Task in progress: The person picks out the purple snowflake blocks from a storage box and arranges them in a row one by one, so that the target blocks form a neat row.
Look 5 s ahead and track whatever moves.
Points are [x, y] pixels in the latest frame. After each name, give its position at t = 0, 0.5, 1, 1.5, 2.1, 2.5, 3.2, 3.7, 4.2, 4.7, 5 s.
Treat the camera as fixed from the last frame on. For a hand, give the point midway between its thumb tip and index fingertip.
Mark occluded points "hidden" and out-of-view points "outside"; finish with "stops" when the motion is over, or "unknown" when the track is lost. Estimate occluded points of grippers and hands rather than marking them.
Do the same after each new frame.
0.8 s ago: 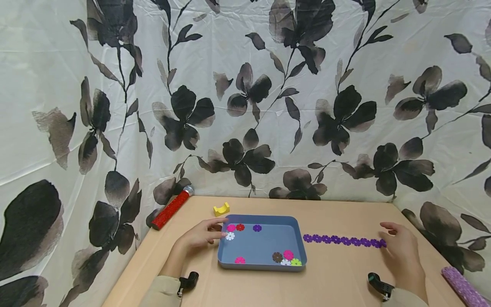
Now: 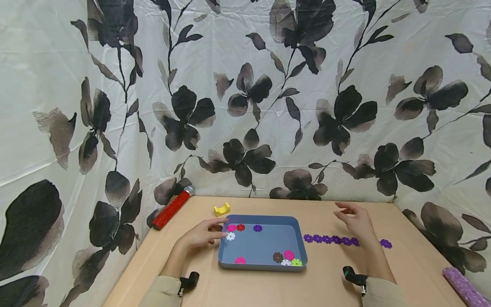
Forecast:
purple snowflake block: [258, 228] [258, 228] [258, 228] [258, 228] [258, 228] [258, 228] [268, 232] [277, 227] [294, 220] [317, 213] [329, 215]
right hand: [336, 208] [306, 210] [288, 216] [273, 222] [254, 230] [254, 232] [262, 241] [273, 229] [290, 222] [317, 214] [329, 215]

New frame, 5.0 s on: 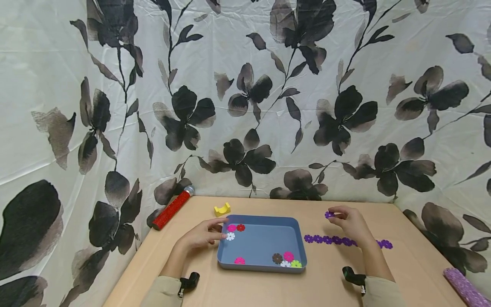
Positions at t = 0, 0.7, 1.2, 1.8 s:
purple snowflake block: [329, 215] [355, 216] [382, 226] [394, 237]
right hand: [329, 216] [355, 217] [384, 227] [396, 236]

